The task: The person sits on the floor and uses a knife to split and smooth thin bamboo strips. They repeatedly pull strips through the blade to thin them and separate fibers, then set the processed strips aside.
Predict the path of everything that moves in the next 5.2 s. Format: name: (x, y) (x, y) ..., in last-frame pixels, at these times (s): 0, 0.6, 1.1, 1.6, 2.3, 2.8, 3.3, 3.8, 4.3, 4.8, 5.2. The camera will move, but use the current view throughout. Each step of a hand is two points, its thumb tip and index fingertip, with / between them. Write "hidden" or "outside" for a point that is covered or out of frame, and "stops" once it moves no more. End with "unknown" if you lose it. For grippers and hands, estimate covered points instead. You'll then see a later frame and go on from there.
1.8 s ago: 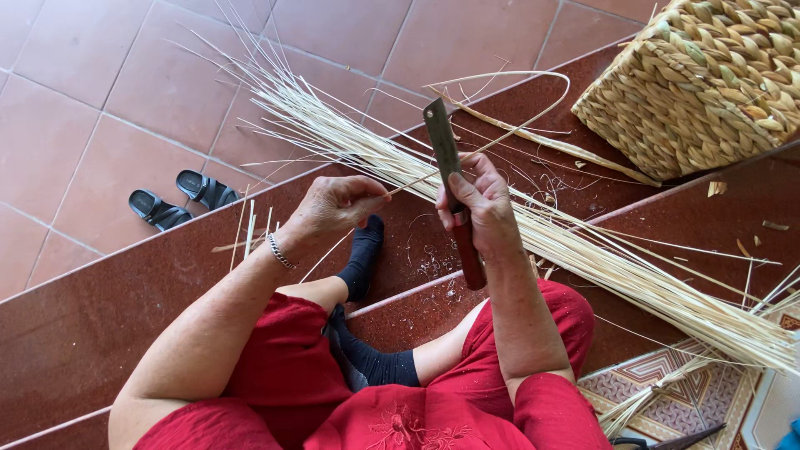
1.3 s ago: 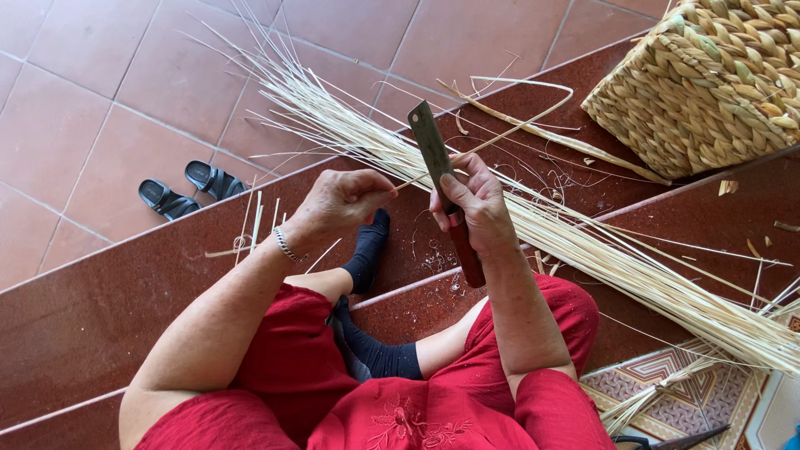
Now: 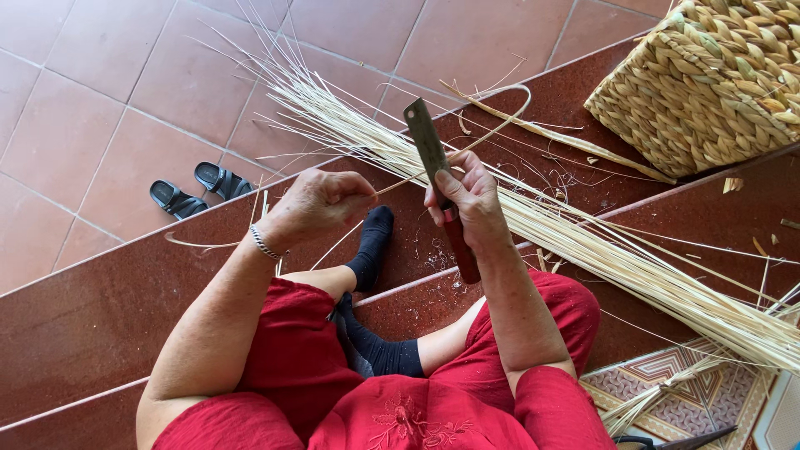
knife with reddish wooden handle: (442, 191) (415, 206) (441, 190) (432, 196) (444, 189) (452, 183) (423, 216) (467, 193) (490, 184) (434, 223) (476, 203)
long thin bamboo strip: (475, 144) (459, 152) (408, 178) (400, 186) (392, 185) (378, 185) (392, 201) (384, 196) (379, 188) (403, 194) (414, 187)
left hand: (372, 205)/(372, 197) (388, 201)/(392, 192) (355, 205)/(359, 199) (372, 208)/(374, 195) (351, 203)/(357, 199) (335, 208)/(340, 199) (382, 212)/(385, 206) (359, 212)/(360, 210) (358, 202)/(360, 198) (399, 203)/(401, 201) (405, 197)/(408, 196)
right hand: (441, 171)/(443, 166) (411, 189)/(415, 181) (439, 170)/(440, 163) (429, 176)/(433, 170) (443, 168)/(446, 161) (449, 163)/(452, 159) (416, 192)/(418, 187) (466, 165)/(468, 165) (495, 153)/(485, 148) (427, 197)/(423, 186) (475, 172)/(472, 175)

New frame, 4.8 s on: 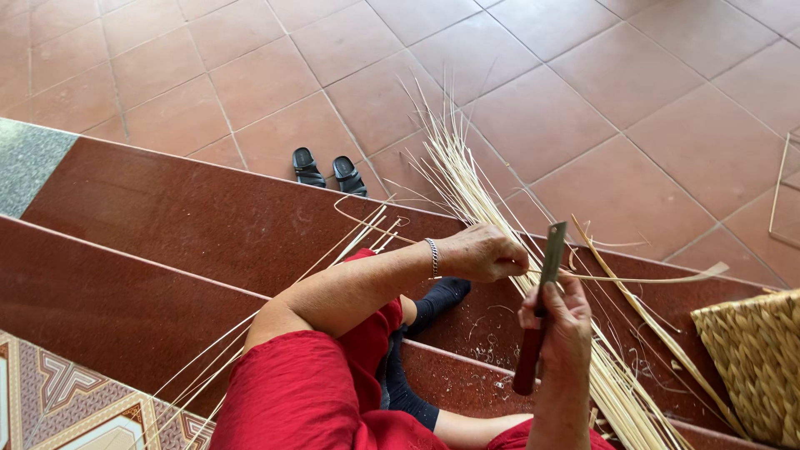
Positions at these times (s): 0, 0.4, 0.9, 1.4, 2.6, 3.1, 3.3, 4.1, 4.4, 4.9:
knife with reddish wooden handle: (540, 307) (587, 316) (607, 312) (579, 312) (590, 307) (546, 285) (554, 287) (596, 306) (577, 305) (535, 285)
long thin bamboo strip: (529, 267) (541, 269) (561, 271) (566, 275) (515, 260) (388, 230) (377, 231) (382, 243) (369, 250) (329, 239)
left hand: (521, 272)/(521, 272) (530, 271)/(531, 272) (543, 274)/(550, 272) (553, 283)/(556, 278) (499, 257)/(494, 255) (517, 260)/(518, 256) (508, 260)/(509, 256) (524, 277)/(524, 275) (537, 283)/(535, 277) (516, 263)/(519, 258)
right hand: (550, 284)/(549, 273) (605, 292)/(599, 292) (623, 293)/(620, 295) (588, 287)/(590, 288) (607, 285)/(611, 287) (555, 270)/(558, 265) (562, 270)/(566, 266) (608, 279)/(607, 284) (586, 282)/(591, 286) (542, 270)/(549, 261)

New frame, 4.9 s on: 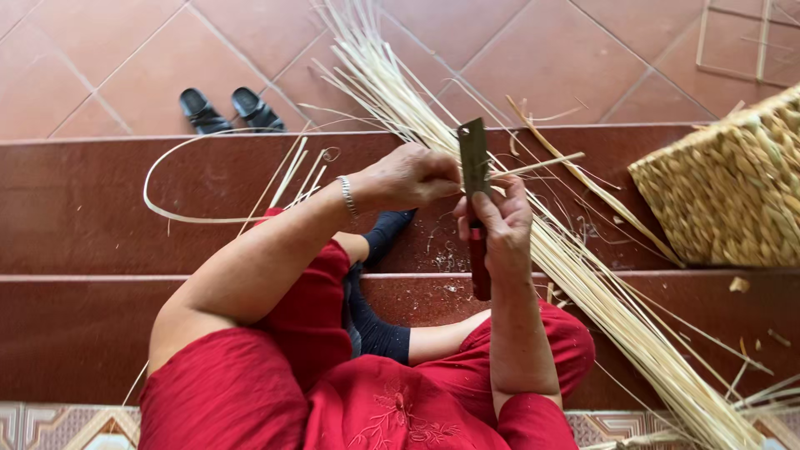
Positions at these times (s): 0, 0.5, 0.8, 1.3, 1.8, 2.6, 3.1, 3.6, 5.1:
knife with reddish wooden handle: (476, 209) (492, 209) (478, 208) (501, 203) (577, 204) (492, 216) (558, 256) (547, 256) (511, 216)
long thin bamboo strip: (238, 220) (231, 219) (231, 215) (233, 216) (236, 211) (234, 220) (279, 191) (401, 166) (669, 140)
left hand: (453, 190)/(455, 184) (451, 190)/(449, 186) (451, 194)/(449, 190) (448, 198)/(447, 192) (432, 178)/(431, 176) (451, 162)/(449, 160) (464, 154)/(467, 147) (508, 204)/(485, 206) (496, 182)/(502, 177)
right hand: (480, 191)/(486, 179) (497, 192)/(496, 180) (482, 192)/(487, 184) (508, 184)/(511, 181) (600, 179)/(588, 173) (494, 203)/(496, 174) (601, 204)/(603, 163) (605, 197)/(594, 170) (518, 196)/(520, 175)

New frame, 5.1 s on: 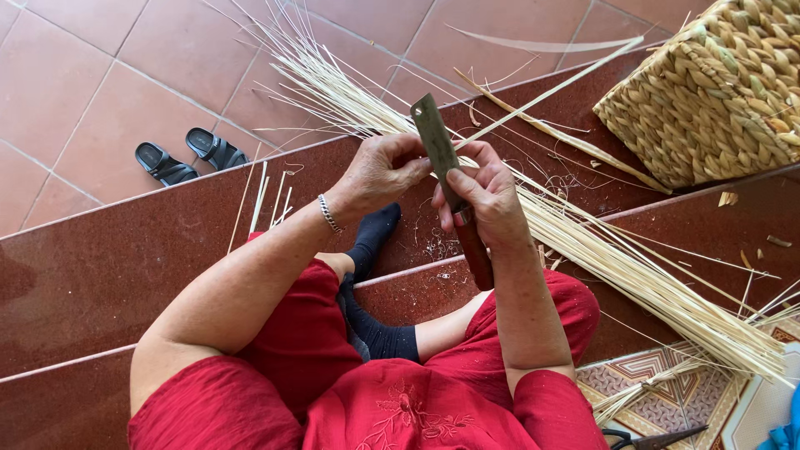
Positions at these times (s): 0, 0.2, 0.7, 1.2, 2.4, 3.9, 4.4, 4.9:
knife with reddish wooden handle: (452, 191) (452, 197) (466, 188) (457, 189) (490, 192) (444, 218) (480, 209) (453, 218)
long thin bamboo strip: (575, 76) (593, 61) (585, 66) (601, 59) (550, 129) (555, 127) (555, 145) (527, 144)
left hand: (431, 163)/(437, 156) (433, 170)/(434, 161) (428, 179)/(429, 176) (416, 179)/(419, 172) (408, 193)/(405, 193) (401, 202)/(404, 195) (388, 210)/(386, 205) (400, 206)/(401, 201)
right hand: (453, 171)/(451, 150) (451, 178)/(451, 159) (469, 168)/(472, 154) (457, 169)/(460, 155) (495, 163)/(496, 157) (444, 195)/(446, 187) (486, 181)/(487, 181) (457, 193)/(457, 187)

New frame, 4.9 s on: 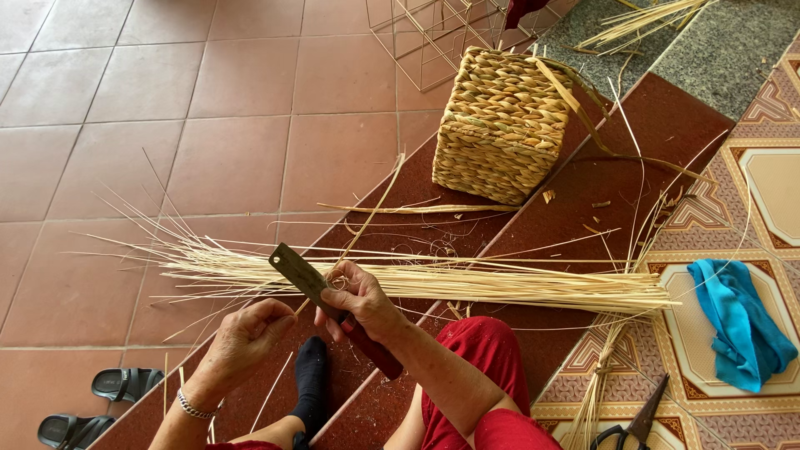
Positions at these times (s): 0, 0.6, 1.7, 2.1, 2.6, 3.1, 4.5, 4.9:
knife with reddish wooden handle: (335, 311) (359, 281) (352, 271) (331, 306) (357, 284) (333, 302) (391, 240) (363, 267)
long thin bamboo strip: (366, 222) (379, 221) (370, 217) (356, 234) (366, 232) (354, 240) (346, 247) (335, 257)
left hand: (292, 323)/(293, 317) (274, 328)/(274, 322) (280, 316)/(282, 315) (293, 315)/(295, 311) (285, 320)/(287, 319) (294, 318)/(296, 313) (324, 272)/(321, 274) (331, 271)/(329, 271)
right hand: (327, 290)/(327, 284) (352, 254)/(352, 253) (345, 251)/(349, 247) (323, 283)/(325, 278) (350, 260)/(351, 255) (325, 280)/(328, 275) (384, 219)/(387, 220) (350, 246)/(357, 243)

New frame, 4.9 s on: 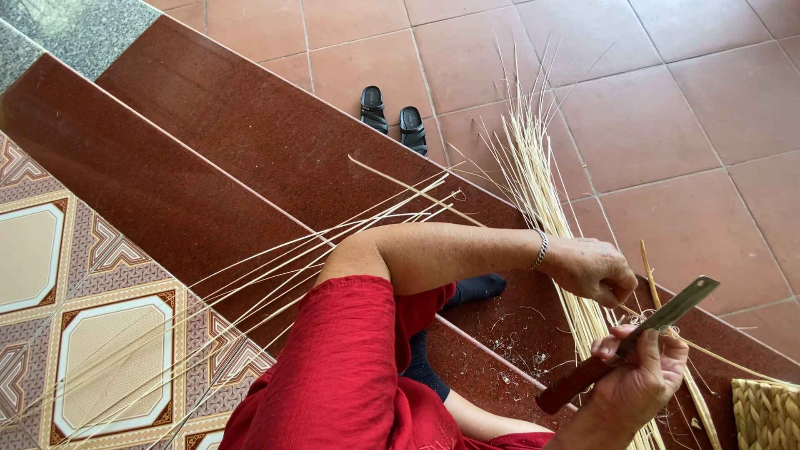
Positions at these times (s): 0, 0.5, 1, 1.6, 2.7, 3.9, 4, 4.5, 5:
knife with reddish wooden handle: (628, 345) (658, 365) (631, 349) (659, 372) (661, 362) (651, 370) (685, 409) outside (614, 352)
long thin bamboo strip: (631, 311) (632, 311) (627, 312) (611, 291) (590, 268) (608, 293) (631, 315) (782, 389) (776, 400)
left hand: (612, 309)/(607, 305) (592, 290)/(588, 287) (610, 304)/(607, 302) (589, 276)/(588, 274) (555, 242)/(556, 241) (559, 268)/(556, 260) (549, 256)/(549, 250) (571, 213)/(576, 208) (594, 285)/(604, 286)
right hand: (657, 331)/(658, 335) (696, 354)/(690, 358) (662, 337)/(665, 341) (694, 366)/(688, 371) (690, 363)/(695, 365) (681, 361)/(697, 345) (723, 410)/(742, 399) outside (643, 342)/(653, 314)

